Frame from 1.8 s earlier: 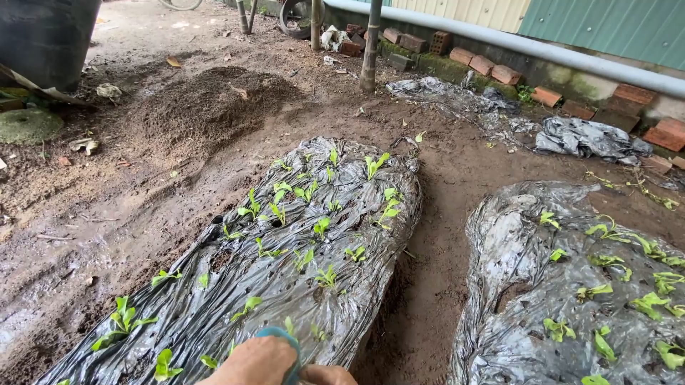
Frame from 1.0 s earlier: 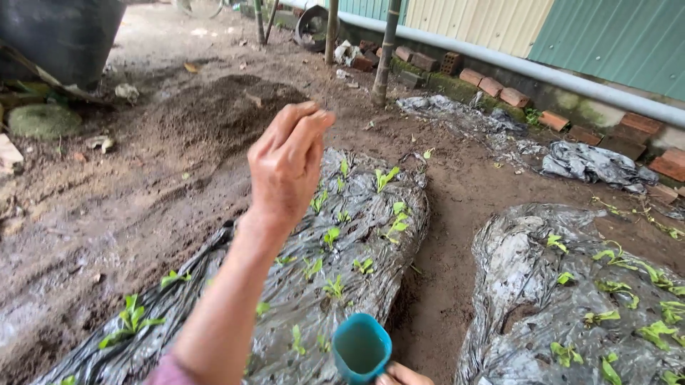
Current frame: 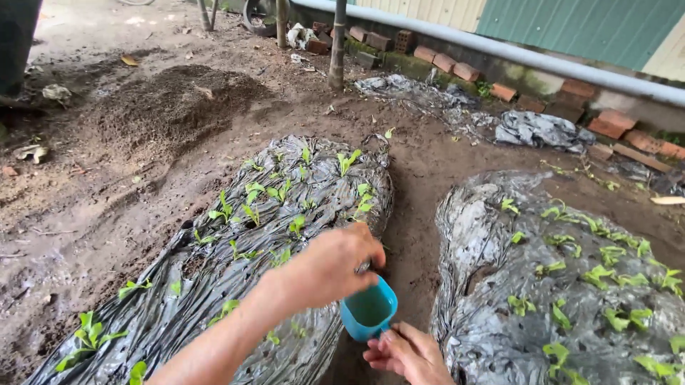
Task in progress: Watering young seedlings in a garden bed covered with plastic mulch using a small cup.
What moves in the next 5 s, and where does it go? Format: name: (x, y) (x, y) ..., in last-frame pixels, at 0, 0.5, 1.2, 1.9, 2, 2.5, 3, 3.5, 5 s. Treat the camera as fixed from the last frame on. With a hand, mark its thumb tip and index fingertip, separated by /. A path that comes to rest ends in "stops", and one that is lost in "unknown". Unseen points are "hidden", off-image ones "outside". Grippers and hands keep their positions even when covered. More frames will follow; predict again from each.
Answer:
small blue plastic cup: (368, 309) (328, 326) (375, 273) (296, 349) (285, 365) (269, 384) outside outside outside
left hand: (373, 278)/(379, 268) (318, 316)/(316, 325) (304, 230)/(311, 215) outside/(303, 313) outside/(294, 331) outside/(251, 359) outside/(228, 382) outside/(229, 382) outside
right hand: (388, 326)/(381, 344) (336, 340)/(325, 342) (388, 299)/(377, 312) (331, 355)/(325, 370) (318, 362)/(314, 378) (278, 360)/(258, 344) outside outside (344, 119)/(320, 124)

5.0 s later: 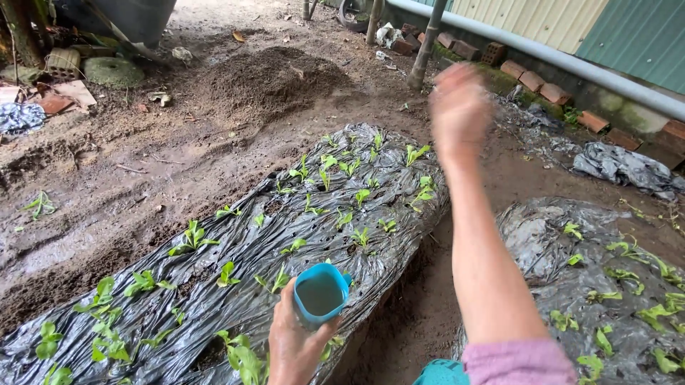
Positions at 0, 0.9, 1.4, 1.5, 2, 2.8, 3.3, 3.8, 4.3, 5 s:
small blue plastic cup: (320, 296) (320, 299) (327, 298) (327, 296) (345, 296) (433, 334) outside outside outside outside
left hand: (340, 319)/(300, 277) (344, 323)/(304, 277) (345, 323)/(302, 277) (346, 320)/(302, 277) (363, 320)/(321, 275) (448, 376)/(424, 304) outside/(571, 383) outside outside outside
right hand: (454, 92)/(435, 93) (354, 309)/(347, 312) (395, 157)/(392, 157) (359, 177)/(360, 191) (371, 255)/(368, 246) (466, 366)/(459, 363) outside outside outside outside

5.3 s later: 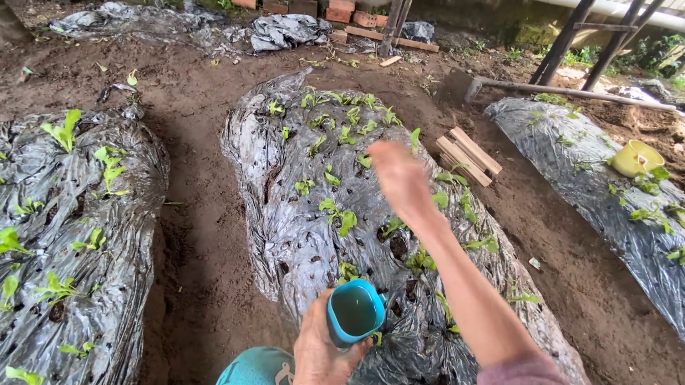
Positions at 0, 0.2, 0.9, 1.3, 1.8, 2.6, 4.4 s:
left hand: (368, 343)/(329, 288) (370, 339)/(329, 289) (362, 335)/(326, 286) (365, 330)/(326, 284) (372, 334)/(332, 282) (367, 334)/(328, 283) (367, 329)/(325, 282)
right hand: (376, 153)/(365, 149) (376, 139)/(380, 159) (342, 289)/(339, 294) (360, 308)/(361, 319) (413, 226)/(419, 251) (497, 279)/(492, 248) (479, 306)/(491, 323)

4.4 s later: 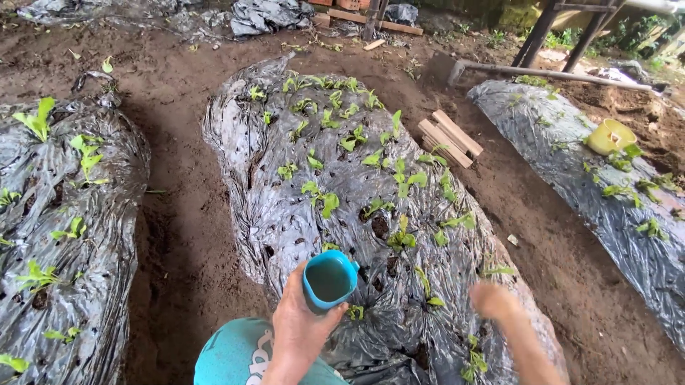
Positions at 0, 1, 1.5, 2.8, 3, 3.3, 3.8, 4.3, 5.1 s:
small blue plastic cup: (329, 281) (335, 288) (337, 288) (340, 290) (344, 284) (345, 281) (347, 287) stops
left hand: (346, 306)/(305, 263) (350, 313)/(315, 265) (351, 313)/(314, 265) (355, 315)/(325, 263) (354, 310)/(322, 263) (358, 310)/(321, 260) (359, 312)/(322, 262) stops
right hand: (456, 283)/(466, 297) (355, 281)/(347, 291) (496, 203)/(490, 206) (358, 298)/(350, 296) (375, 263)/(363, 260) (414, 333)/(423, 341) (428, 362)/(429, 355) (361, 296)/(350, 305) (427, 237)/(431, 244)

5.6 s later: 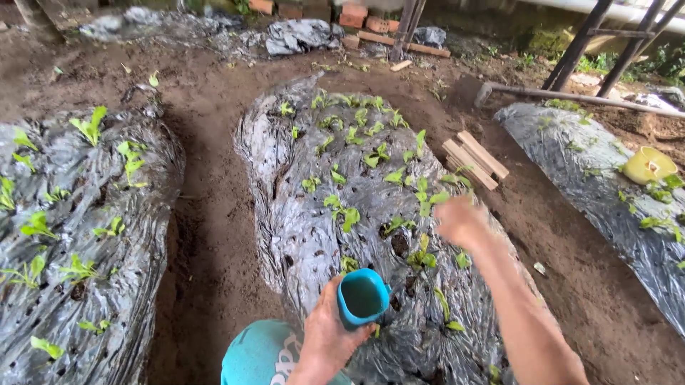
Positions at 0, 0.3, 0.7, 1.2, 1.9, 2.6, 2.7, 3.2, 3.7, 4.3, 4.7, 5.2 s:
right hand: (431, 210)/(428, 196) (371, 282)/(360, 272) (376, 312)/(369, 320) (367, 178)/(366, 187) (356, 211)/(351, 199) (366, 309)/(370, 312) (368, 308)/(371, 314) (459, 140)/(455, 139) (472, 128)/(465, 143) (366, 303)/(364, 312) (365, 298)/(359, 297) (355, 145)/(351, 155)

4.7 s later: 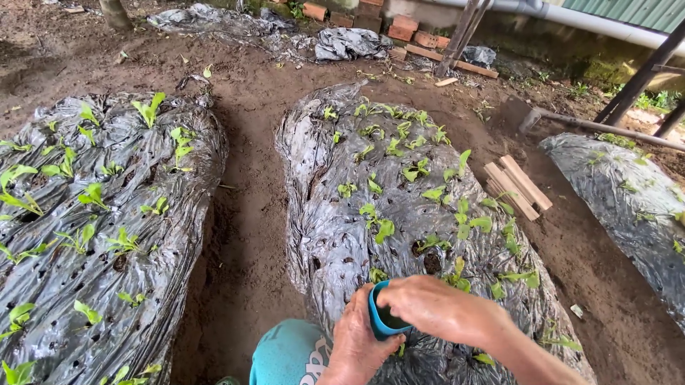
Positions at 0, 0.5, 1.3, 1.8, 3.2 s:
small blue plastic cup: (387, 311) (397, 311) (392, 309) (390, 304) (156, 237)
left hand: (401, 339)/(373, 285) (405, 342)/(376, 289) (400, 337)/(369, 285) (410, 324)/(378, 276) (175, 258)/(140, 226)
right hand: (398, 314)/(391, 313) (405, 157)/(399, 166) (393, 262)/(386, 259) (387, 309)/(398, 309) (256, 171)/(243, 155)

